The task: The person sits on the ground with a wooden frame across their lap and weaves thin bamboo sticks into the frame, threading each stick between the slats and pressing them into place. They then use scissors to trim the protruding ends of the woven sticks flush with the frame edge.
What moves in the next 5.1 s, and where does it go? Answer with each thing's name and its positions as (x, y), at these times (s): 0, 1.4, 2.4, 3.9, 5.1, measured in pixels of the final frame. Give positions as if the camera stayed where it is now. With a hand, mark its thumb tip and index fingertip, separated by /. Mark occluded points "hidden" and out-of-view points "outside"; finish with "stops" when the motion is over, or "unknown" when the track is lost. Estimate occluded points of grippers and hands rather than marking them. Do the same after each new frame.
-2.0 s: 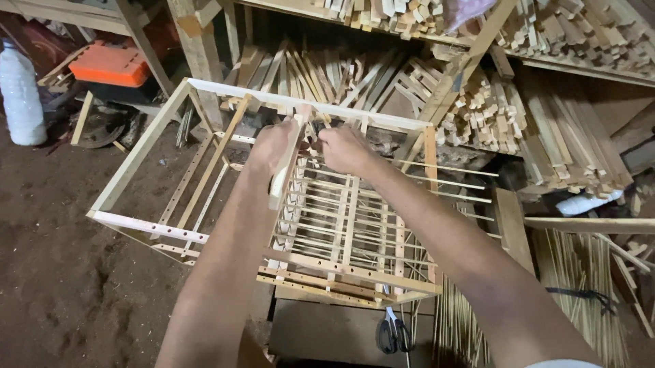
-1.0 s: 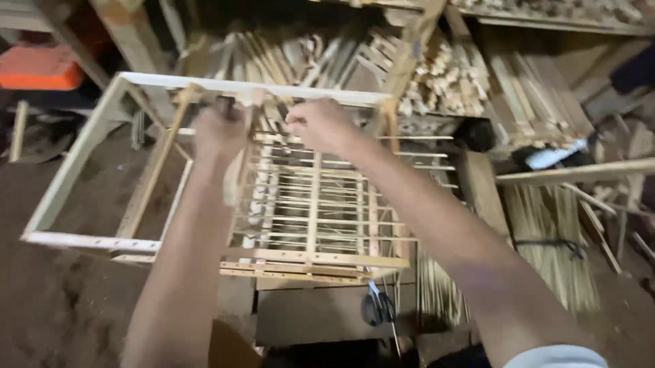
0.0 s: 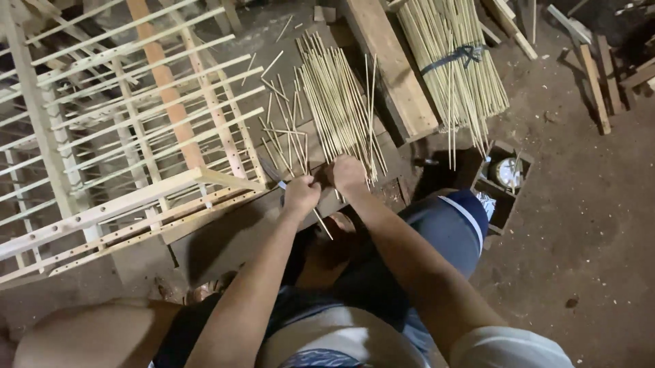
thin bamboo stick: (336, 128) (365, 71) outside outside hidden
left hand: (318, 186)/(315, 181) (278, 137)/(280, 159) outside outside outside
right hand: (338, 163)/(340, 169) (303, 115)/(300, 120) (92, 14)/(97, 15) (29, 45)/(48, 56) outside

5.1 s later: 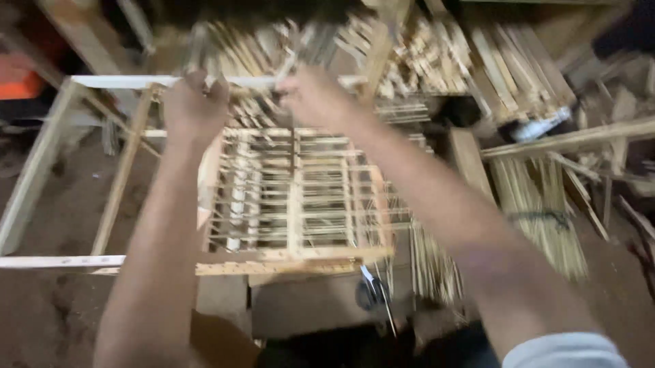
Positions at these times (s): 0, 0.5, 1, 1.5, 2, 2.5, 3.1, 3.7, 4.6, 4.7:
thin bamboo stick: hidden hidden (433, 231) (440, 230) (560, 170) (439, 97) (402, 103) (360, 84) (333, 91) (335, 92)
left hand: (221, 86)/(217, 93) (451, 272)/(452, 268) (392, 271)/(386, 267) (419, 272)/(414, 272) (457, 220)/(446, 232) (251, 77)/(246, 76) (222, 80)/(218, 95) (225, 88)/(228, 93) (236, 81)/(236, 92) (238, 79)/(236, 93)
right hand: (288, 102)/(279, 99) (507, 195)/(502, 192) (423, 267)/(420, 270) (423, 258)/(417, 258) (473, 203)/(466, 194) (335, 99)/(334, 98) (314, 101)/(312, 99) (305, 94)/(305, 99) (264, 101)/(261, 104) (263, 100)/(259, 104)

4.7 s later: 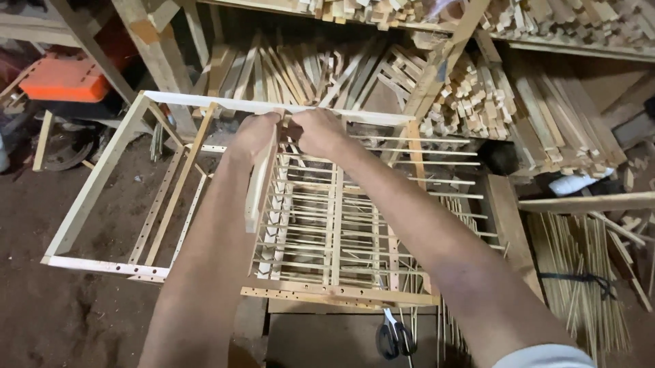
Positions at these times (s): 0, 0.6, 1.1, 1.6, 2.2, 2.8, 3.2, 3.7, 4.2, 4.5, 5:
thin bamboo stick: hidden hidden (428, 286) (433, 286) (624, 264) (455, 143) (440, 145) (417, 133) (403, 134) (378, 129) (371, 138)
left hand: (280, 112)/(274, 124) (465, 281)/(468, 287) (412, 321)/(409, 320) (431, 328)/(422, 331) (501, 284)/(497, 301) (260, 114)/(249, 119) (263, 120)/(258, 127) (267, 122)/(263, 127) (271, 118)/(270, 121) (278, 117)/(276, 124) (279, 125)/(279, 132)
right hand: (301, 134)/(296, 137) (478, 182)/(475, 180) (444, 313)/(438, 316) (433, 310)/(429, 312) (520, 280)/(517, 269) (366, 134)/(367, 136) (358, 133)/(356, 134) (348, 129)/(345, 130) (325, 130)/(327, 133) (307, 130)/(310, 136) (297, 125)/(299, 129)

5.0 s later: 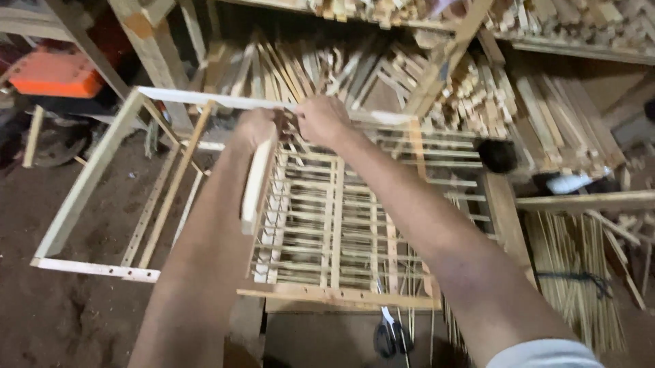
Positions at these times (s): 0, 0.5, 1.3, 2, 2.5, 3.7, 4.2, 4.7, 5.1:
black-handled scissors: (390, 331) (390, 331) (389, 330) outside outside (448, 264) (449, 265) (462, 311) (456, 355)
left hand: (283, 118)/(283, 125) (328, 233)/(338, 238) (377, 341)/(372, 335) (413, 268)/(412, 265) (419, 273)/(417, 272) (397, 262)/(392, 269) (398, 262)/(388, 253) (408, 255)/(404, 257) (410, 254)/(413, 254)
right hand: (301, 119)/(303, 122) (422, 276)/(422, 276) (402, 339)/(402, 341) outside outside (421, 282)/(427, 291) (418, 282)/(427, 288) (439, 333)/(445, 339) outside

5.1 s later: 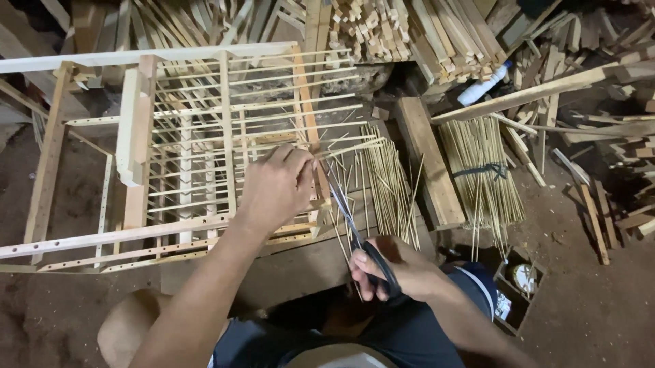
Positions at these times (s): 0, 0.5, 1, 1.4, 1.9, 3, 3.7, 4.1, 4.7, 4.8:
black-handled scissors: (358, 241) (336, 184) (338, 168) (341, 168) (344, 167) (345, 164) (361, 224) (338, 180) (338, 156) (340, 154)
left hand: (305, 164)/(307, 164) (310, 161)/(308, 164) (309, 164)/(299, 167) (307, 159)/(297, 165) (305, 158)/(297, 163) (309, 163)/(301, 157) (309, 152)/(301, 154) (310, 148)/(303, 149) (308, 152)/(299, 155) (307, 152)/(299, 156)
right hand: (357, 259)/(360, 274) (336, 195)/(340, 220) (323, 186)/(337, 197) (324, 186)/(336, 197) (324, 187)/(336, 196) (321, 181)/(335, 195) (360, 230)/(357, 254) (335, 190)/(339, 213) (321, 171)/(337, 186) (319, 171)/(335, 185)

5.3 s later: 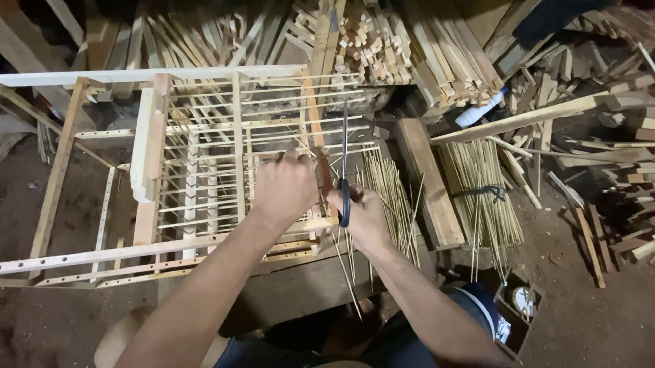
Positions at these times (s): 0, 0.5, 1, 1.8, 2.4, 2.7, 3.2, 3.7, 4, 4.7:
black-handled scissors: (344, 176) (346, 178) (359, 205) (335, 175) (339, 174) (339, 175) (342, 173) (358, 200) (349, 195) (335, 161)
left hand: (308, 171)/(301, 173) (310, 178)/(301, 185) (313, 166)/(310, 168) (313, 155)/(308, 157) (308, 158)/(298, 158) (305, 159)/(297, 159) (299, 166)/(295, 162) (311, 148)/(304, 152) (311, 143)/(304, 146) (310, 144)/(300, 146)
right hand: (324, 195)/(334, 205) (324, 193)/(338, 204) (347, 214)/(349, 235) (338, 182)/(338, 213) (318, 187)/(333, 202) (320, 187)/(332, 202) (318, 186)/(334, 202) (344, 209)/(350, 229) (347, 202)/(345, 230) (322, 169)/(331, 186)

